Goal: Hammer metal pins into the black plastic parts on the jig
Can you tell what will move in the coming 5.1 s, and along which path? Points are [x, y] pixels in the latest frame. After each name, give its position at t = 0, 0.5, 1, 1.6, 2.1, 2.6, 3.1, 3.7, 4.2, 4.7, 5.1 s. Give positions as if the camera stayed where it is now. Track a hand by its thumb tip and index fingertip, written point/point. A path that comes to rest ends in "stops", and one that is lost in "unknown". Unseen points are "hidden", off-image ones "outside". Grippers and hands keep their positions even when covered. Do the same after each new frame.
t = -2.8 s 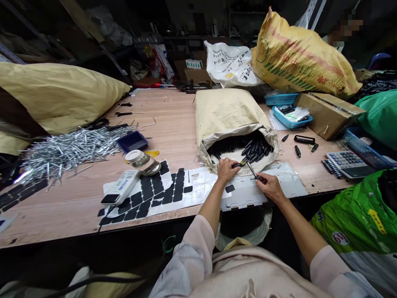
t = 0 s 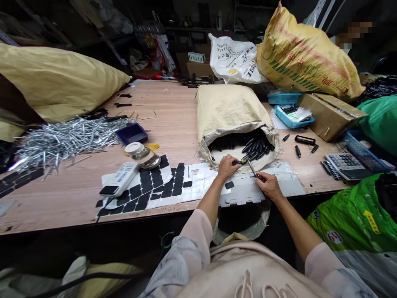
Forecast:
black plastic part: [237, 162] [239, 163] [247, 207] hidden hidden hidden hidden hidden hidden hidden hidden
black plastic part: hidden hidden hidden hidden hidden [232, 156] [240, 162] stops
left hand: [240, 164]/[239, 162] [240, 165]/[239, 162] [248, 208]/[246, 205] [224, 155]/[224, 154] [209, 160]/[211, 158] [232, 159]/[233, 158] [239, 165]/[238, 160] stops

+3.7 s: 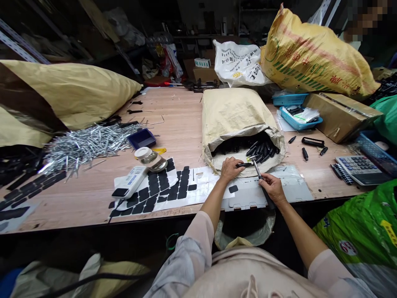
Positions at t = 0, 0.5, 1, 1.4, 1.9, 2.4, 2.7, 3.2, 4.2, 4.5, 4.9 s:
black plastic part: [244, 165] [243, 163] [243, 164] [242, 165] [241, 164] [241, 165] [240, 163] [244, 228] hidden hidden hidden
left hand: [243, 168]/[243, 164] [243, 168]/[243, 164] [243, 167]/[243, 164] [243, 168]/[243, 164] [243, 168]/[243, 164] [243, 169]/[243, 164] [241, 166]/[241, 162] [248, 233]/[250, 226] [228, 152]/[227, 152] [223, 150]/[222, 150] [222, 153]/[222, 152]

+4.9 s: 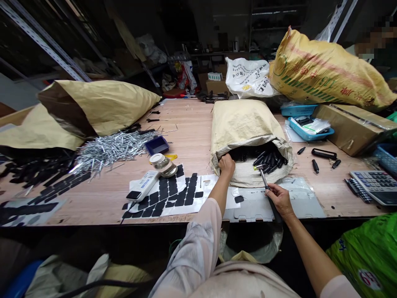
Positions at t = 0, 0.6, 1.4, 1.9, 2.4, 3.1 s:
left hand: [230, 161]/[230, 159] [247, 176]/[248, 173] [252, 177]/[252, 173] stops

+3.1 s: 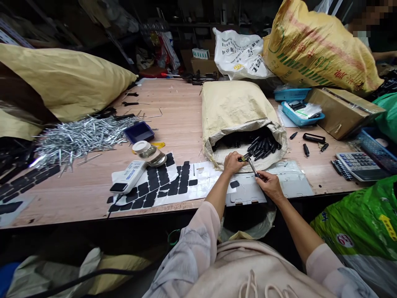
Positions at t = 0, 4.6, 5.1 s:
light blue basket with packets: [302, 113] [309, 119] [312, 120]
left hand: [248, 162]/[246, 159] [238, 191]/[238, 194] [241, 168]/[242, 171]
right hand: [256, 177]/[255, 172] [312, 126]/[321, 122] [260, 182]/[263, 179]

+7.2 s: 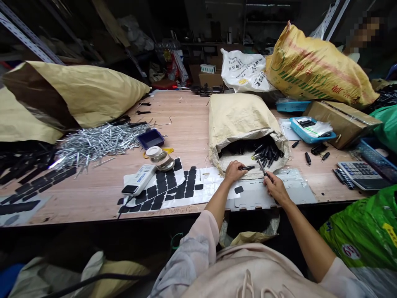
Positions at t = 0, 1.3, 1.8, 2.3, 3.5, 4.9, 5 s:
small hammer with black grip: [265, 174] [275, 172] [275, 173] [267, 178] [275, 175] stops
black plastic part: hidden [257, 151] [251, 169] [249, 168] [249, 166] hidden hidden
left hand: [246, 171]/[245, 168] [260, 162]/[261, 158] [248, 172]/[248, 169] stops
right hand: [264, 177]/[263, 173] [274, 172]/[271, 169] [275, 172]/[271, 169] [266, 180]/[264, 176] [276, 176]/[272, 174] stops

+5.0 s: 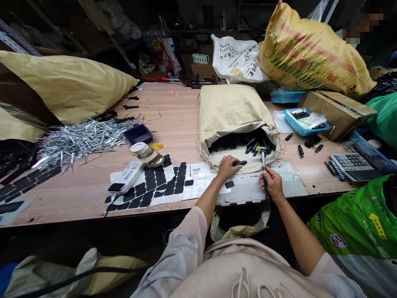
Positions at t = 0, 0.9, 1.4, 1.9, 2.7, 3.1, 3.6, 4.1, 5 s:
small hammer with black grip: [264, 171] [254, 172] [262, 167] [262, 167] [265, 165] [263, 167] [255, 172] [259, 171] [266, 168]
black plastic part: [239, 163] [240, 161] [240, 162] [244, 214] hidden hidden hidden hidden hidden
black plastic part: hidden hidden hidden hidden [247, 149] [241, 160] [239, 160] [241, 160] hidden
left hand: [240, 165]/[240, 162] [242, 165]/[240, 162] [241, 165]/[240, 162] [243, 217]/[242, 212] [245, 154]/[245, 153] [240, 164]/[239, 160] [240, 163]/[240, 161] [240, 164]/[240, 161] [251, 231]/[252, 218]
right hand: [263, 170]/[261, 169] [253, 177]/[252, 173] [259, 168]/[259, 166] [260, 167]/[260, 166] [263, 165]/[262, 164] [261, 168]/[261, 164] [255, 177]/[254, 172] [258, 173]/[257, 170] [266, 170]/[264, 168]

